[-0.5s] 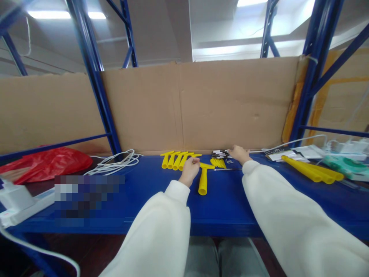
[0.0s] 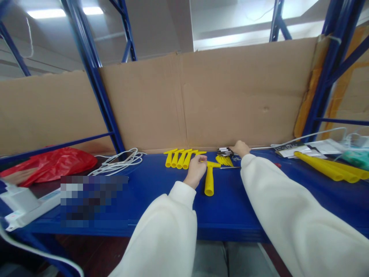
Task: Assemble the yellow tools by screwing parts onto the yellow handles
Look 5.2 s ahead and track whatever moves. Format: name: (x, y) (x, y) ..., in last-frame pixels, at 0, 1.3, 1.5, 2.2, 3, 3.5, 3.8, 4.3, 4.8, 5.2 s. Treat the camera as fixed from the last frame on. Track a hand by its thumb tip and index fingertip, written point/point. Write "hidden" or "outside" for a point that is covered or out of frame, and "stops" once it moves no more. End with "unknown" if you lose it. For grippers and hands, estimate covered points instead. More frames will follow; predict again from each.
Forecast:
assembled yellow scraper: (210, 178) (210, 178) (210, 178) (209, 179) (206, 172) (203, 169) (201, 168) (200, 164) (199, 161) (219, 167)
black and white packaging card: (225, 150) (242, 135) (246, 132) (240, 134) (240, 136) (239, 136) (237, 138) (220, 157) (215, 162) (212, 160)
left hand: (205, 163)/(209, 158) (199, 159)/(204, 157) (200, 159)/(204, 158) (210, 168)/(206, 169) (210, 166)/(207, 169) unknown
right hand: (230, 147)/(235, 145) (251, 140)/(255, 140) (247, 140)/(252, 140) (245, 140)/(251, 142) (247, 141)/(253, 142) (247, 141)/(252, 142) (244, 141)/(250, 142) (230, 152)/(230, 152) (222, 158)/(226, 158) (220, 158)/(227, 160)

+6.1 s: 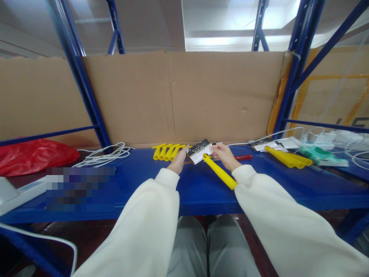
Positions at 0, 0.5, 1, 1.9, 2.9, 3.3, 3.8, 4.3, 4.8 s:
assembled yellow scraper: (217, 170) (218, 170) (214, 167) (218, 167) (269, 151) (273, 153) (268, 156) stops
black and white packaging card: (199, 151) (200, 151) (195, 153) (196, 152) (258, 134) (257, 145) stops
left hand: (188, 146)/(194, 149) (200, 150)/(200, 150) (188, 150)/(189, 145) (188, 149)/(188, 146) (192, 149)/(189, 147) (193, 152)/(189, 148) (193, 154)/(194, 152) (195, 151)/(198, 149) (192, 151)/(195, 149)
right hand: (206, 147)/(213, 150) (207, 146)/(212, 149) (199, 159)/(206, 154) (200, 159)/(199, 156) (257, 141)/(253, 138) (262, 153)/(258, 151) (237, 147)/(233, 146) (219, 148)/(213, 143) (219, 147)/(214, 146)

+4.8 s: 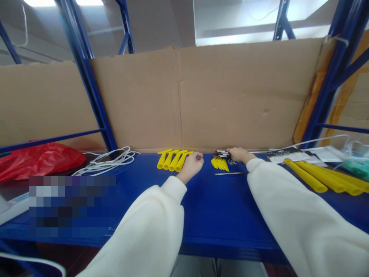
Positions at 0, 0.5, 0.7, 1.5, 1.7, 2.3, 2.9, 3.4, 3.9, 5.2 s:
left hand: (201, 159)/(204, 158) (197, 160)/(200, 158) (195, 160)/(198, 157) (195, 161)/(198, 157) (196, 161)/(200, 157) (197, 161)/(200, 157) (197, 161)/(200, 158) (197, 162)/(200, 159) (196, 162)/(200, 158) (168, 163)/(170, 158)
right hand: (232, 155)/(226, 152) (235, 155)/(227, 152) (237, 154)/(229, 153) (232, 149)/(225, 149) (230, 151)/(226, 152) (230, 155)/(226, 155) (231, 157)/(224, 156) (230, 158)/(224, 157) (231, 156)/(226, 158) (240, 156)/(232, 158)

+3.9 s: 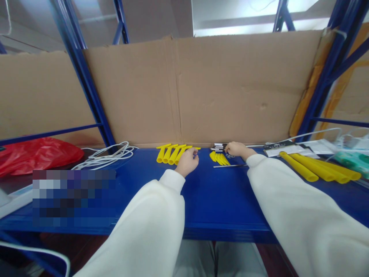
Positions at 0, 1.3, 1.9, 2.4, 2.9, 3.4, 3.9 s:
yellow T-shaped handle: (161, 154) (161, 154) (159, 155) (161, 153) (158, 152) (168, 123) (191, 173)
left hand: (195, 155)/(199, 152) (168, 158)/(169, 152) (180, 154)/(179, 153) (165, 155)/(161, 151) (160, 151)/(159, 150) (163, 135)/(161, 135) (177, 150)/(178, 149)
right hand: (229, 150)/(224, 152) (237, 150)/(230, 152) (240, 151)/(231, 152) (240, 153)/(230, 154) (239, 154)/(231, 154) (239, 153)/(230, 155) (228, 159)/(221, 153)

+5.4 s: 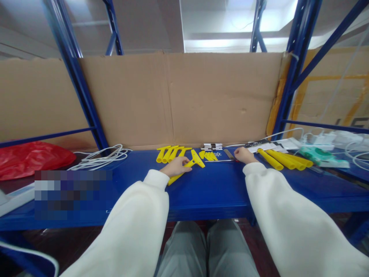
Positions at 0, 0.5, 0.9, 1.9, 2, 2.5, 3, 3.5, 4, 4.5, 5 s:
metal scraper blade: (229, 154) (228, 154) (228, 153) (202, 159) (203, 159) (203, 160) (204, 159) (205, 162) (203, 162) (201, 165) (199, 167)
left hand: (192, 169)/(190, 165) (190, 169)/(191, 165) (192, 169)/(192, 165) (191, 167)/(195, 161) (191, 167)/(194, 161) (190, 166)/(194, 158) (191, 166)/(199, 158) (196, 168)/(205, 162) (195, 167)/(202, 162) (194, 168)/(199, 164) (192, 169)/(197, 167)
right hand: (235, 155)/(232, 155) (228, 155)/(232, 154) (229, 152)/(232, 153) (206, 163)/(209, 165) (206, 165)/(208, 167) (206, 166)/(208, 169) (202, 165)/(207, 167) (204, 172)/(210, 171) (202, 167)/(208, 169) (224, 156)/(219, 157) (212, 157)/(214, 157)

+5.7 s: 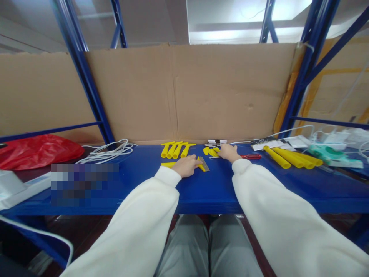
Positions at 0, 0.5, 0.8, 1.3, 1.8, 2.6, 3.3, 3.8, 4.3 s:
yellow clamp plate: (217, 151) (216, 141) (207, 153) (204, 152) (212, 150) (204, 158) (203, 160) (205, 160) (206, 161)
right hand: (219, 152)/(219, 149) (218, 136)/(218, 139) (208, 148)/(207, 149) (205, 149)/(206, 149) (210, 148)/(210, 147) (202, 157)/(204, 153) (198, 158)/(201, 154) (204, 150)/(206, 148) (202, 155)/(203, 153)

